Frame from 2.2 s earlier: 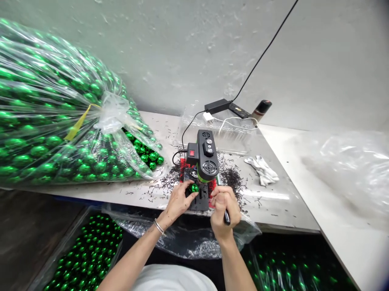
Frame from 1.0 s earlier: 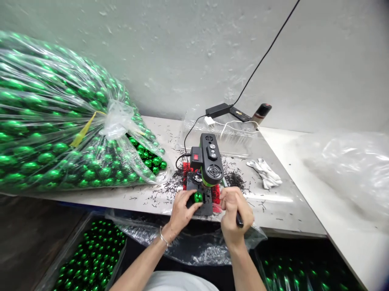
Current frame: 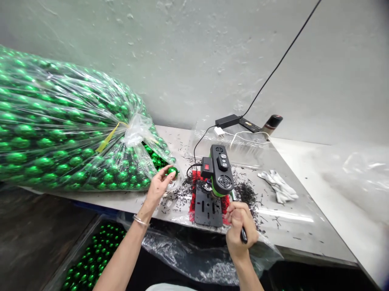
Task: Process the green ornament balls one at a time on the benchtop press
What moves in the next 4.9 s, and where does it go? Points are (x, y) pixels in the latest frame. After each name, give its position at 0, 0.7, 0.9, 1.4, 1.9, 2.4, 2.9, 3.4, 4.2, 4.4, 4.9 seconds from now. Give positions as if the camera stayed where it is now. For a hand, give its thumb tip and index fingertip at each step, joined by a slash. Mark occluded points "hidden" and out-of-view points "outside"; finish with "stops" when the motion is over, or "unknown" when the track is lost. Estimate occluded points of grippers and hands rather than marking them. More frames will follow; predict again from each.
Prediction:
black press lever handle: (242, 231) (240, 231) (240, 231) (233, 233) (241, 233) (247, 226) (245, 228) (243, 230) (233, 233) (230, 232) (250, 225)
green ornament ball: (172, 172) (207, 202) (211, 203) (211, 201) (209, 203) (188, 259) hidden hidden hidden hidden hidden
green ornament ball: hidden hidden hidden hidden hidden hidden (180, 181) (205, 199) (209, 203) (209, 203) (204, 220)
left hand: (175, 172)/(173, 166) (207, 206)/(206, 196) (210, 207)/(209, 197) (211, 207)/(210, 198) (211, 207)/(209, 198) (181, 185)/(180, 178) (184, 182)/(182, 177) (206, 202)/(204, 193) (211, 206)/(210, 198) (211, 206)/(210, 198) (209, 226)/(204, 206)
right hand: (235, 211)/(228, 224) (234, 212)/(227, 224) (234, 213)/(227, 224) (231, 220)/(222, 225) (237, 215)/(228, 225) (239, 205)/(232, 220) (237, 207)/(230, 220) (236, 210)/(228, 222) (232, 222)/(222, 225) (229, 221)/(221, 225) (240, 203)/(234, 218)

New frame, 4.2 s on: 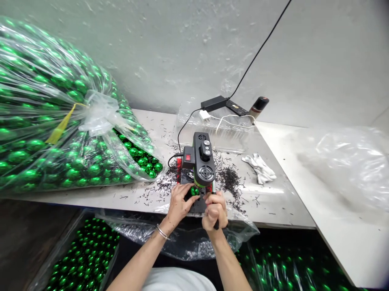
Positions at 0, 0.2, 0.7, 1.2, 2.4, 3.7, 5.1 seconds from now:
black press lever handle: (216, 220) (212, 219) (231, 215) (226, 217) (224, 219) (211, 218) (229, 206)
green ornament ball: (194, 191) (194, 190) (189, 208) hidden hidden hidden hidden
green ornament ball: hidden hidden hidden (159, 165) (194, 189) (195, 191) hidden
left hand: (196, 193)/(195, 186) (196, 193)/(195, 186) (193, 213)/(188, 194) (162, 166)/(162, 160) (194, 193)/(191, 183) (195, 195)/(194, 185) (150, 186)/(154, 178)
right hand: (215, 209)/(205, 212) (212, 208)/(204, 212) (222, 192)/(216, 208) (220, 197)/(213, 211) (218, 200)/(210, 211) (211, 209)/(204, 213) (159, 165)/(156, 155)

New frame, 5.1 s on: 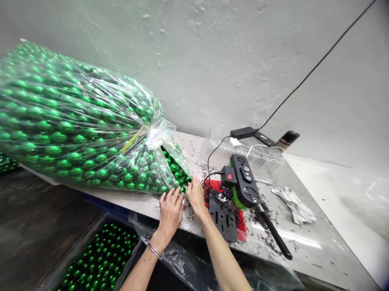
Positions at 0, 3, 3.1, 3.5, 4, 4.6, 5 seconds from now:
black press lever handle: (277, 236) (277, 236) (277, 236) (277, 236) (277, 239) (256, 249) (253, 248)
green ornament ball: hidden (188, 173) (197, 184) (220, 210) (228, 214) stops
left hand: (181, 201)/(185, 193) (182, 171)/(184, 168) (189, 181)/(191, 178) (215, 210)/(213, 202) (224, 217)/(222, 208) (226, 220)/(223, 209) (227, 221)/(224, 209)

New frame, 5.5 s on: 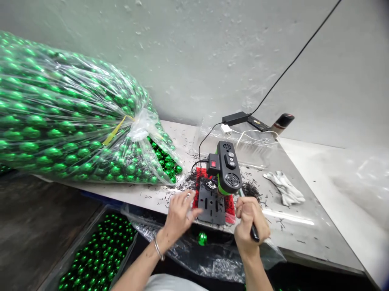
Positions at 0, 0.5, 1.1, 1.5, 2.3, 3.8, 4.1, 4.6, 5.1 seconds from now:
black press lever handle: (253, 230) (250, 228) (248, 229) (248, 230) (236, 233) (249, 228) (248, 229) (246, 230) (235, 232)
green ornament ball: hidden hidden (198, 192) (210, 199) (212, 201) hidden hidden hidden hidden
green ornament ball: hidden hidden hidden hidden hidden (191, 189) (207, 196) (215, 202) (215, 200)
left hand: (197, 207)/(195, 190) (171, 176)/(172, 171) (200, 192)/(200, 185) (213, 204)/(212, 195) (214, 205)/(213, 196) (191, 187)/(192, 179) (207, 199)/(206, 189) (215, 205)/(212, 196) (215, 205)/(213, 196)
right hand: (244, 206)/(239, 221) (243, 208)/(236, 221) (242, 209)/(235, 221) (242, 209)/(234, 220) (234, 218)/(226, 222) (244, 207)/(234, 219) (243, 208)/(233, 219) (242, 210)/(233, 220) (235, 219)/(226, 221)

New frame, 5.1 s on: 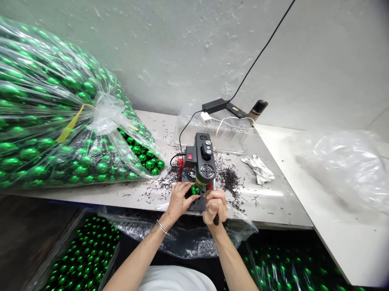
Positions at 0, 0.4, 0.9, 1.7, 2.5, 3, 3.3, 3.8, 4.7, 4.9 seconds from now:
black press lever handle: (215, 216) (215, 216) (227, 210) (225, 212) (224, 215) (211, 215) (229, 212) (226, 213) (232, 208) (231, 209)
green ornament ball: (196, 189) (195, 191) (180, 213) (180, 213) hidden hidden hidden hidden hidden hidden
green ornament ball: hidden hidden hidden (174, 183) (195, 190) (196, 189) (194, 191) (180, 230) hidden hidden
green ornament ball: hidden hidden hidden hidden hidden hidden hidden (158, 166) (188, 185) (194, 188)
left hand: (198, 193)/(196, 185) (199, 193)/(197, 184) (170, 185)/(169, 173) (176, 181)/(177, 173) (197, 192)/(195, 185) (197, 193)/(195, 186) (196, 195)/(194, 187) (162, 166)/(162, 161) (191, 185)/(187, 181) (194, 190)/(192, 183)
right hand: (214, 204)/(206, 207) (214, 203)/(207, 208) (221, 191)/(213, 204) (220, 193)/(212, 205) (218, 198)/(210, 206) (212, 204)/(205, 208) (221, 194)/(214, 205) (220, 193)/(214, 207) (223, 186)/(217, 201) (223, 187)/(217, 202)

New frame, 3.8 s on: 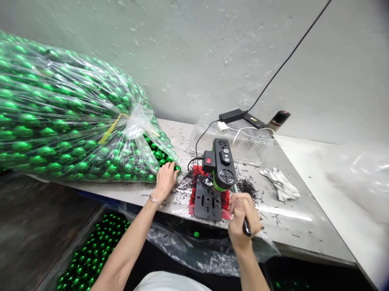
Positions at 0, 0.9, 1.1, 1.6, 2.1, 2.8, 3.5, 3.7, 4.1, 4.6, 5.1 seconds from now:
black press lever handle: (245, 224) (252, 219) (251, 220) (235, 227) (231, 227) (248, 221) (246, 223) (244, 223) (244, 224) (233, 227) (237, 228)
green ornament ball: (177, 170) (205, 191) (210, 195) (212, 197) (211, 196) (192, 239) hidden hidden hidden hidden hidden
green ornament ball: hidden hidden hidden hidden hidden hidden (193, 190) (202, 195) (210, 197) stops
left hand: (179, 171)/(178, 166) (205, 193)/(202, 188) (208, 198)/(207, 190) (211, 201)/(208, 193) (211, 201)/(208, 193) (189, 193)/(183, 178) (195, 189)/(195, 182) (204, 198)/(202, 187) (212, 201)/(210, 193) stops
right hand: (238, 202)/(232, 216) (242, 195)/(236, 210) (242, 197)/(235, 211) (233, 211)/(225, 217) (229, 214)/(221, 218) (240, 199)/(233, 212) (238, 201)/(231, 214) (238, 202)/(231, 215) (237, 204)/(230, 215) (231, 214)/(223, 217) (234, 209)/(227, 218)

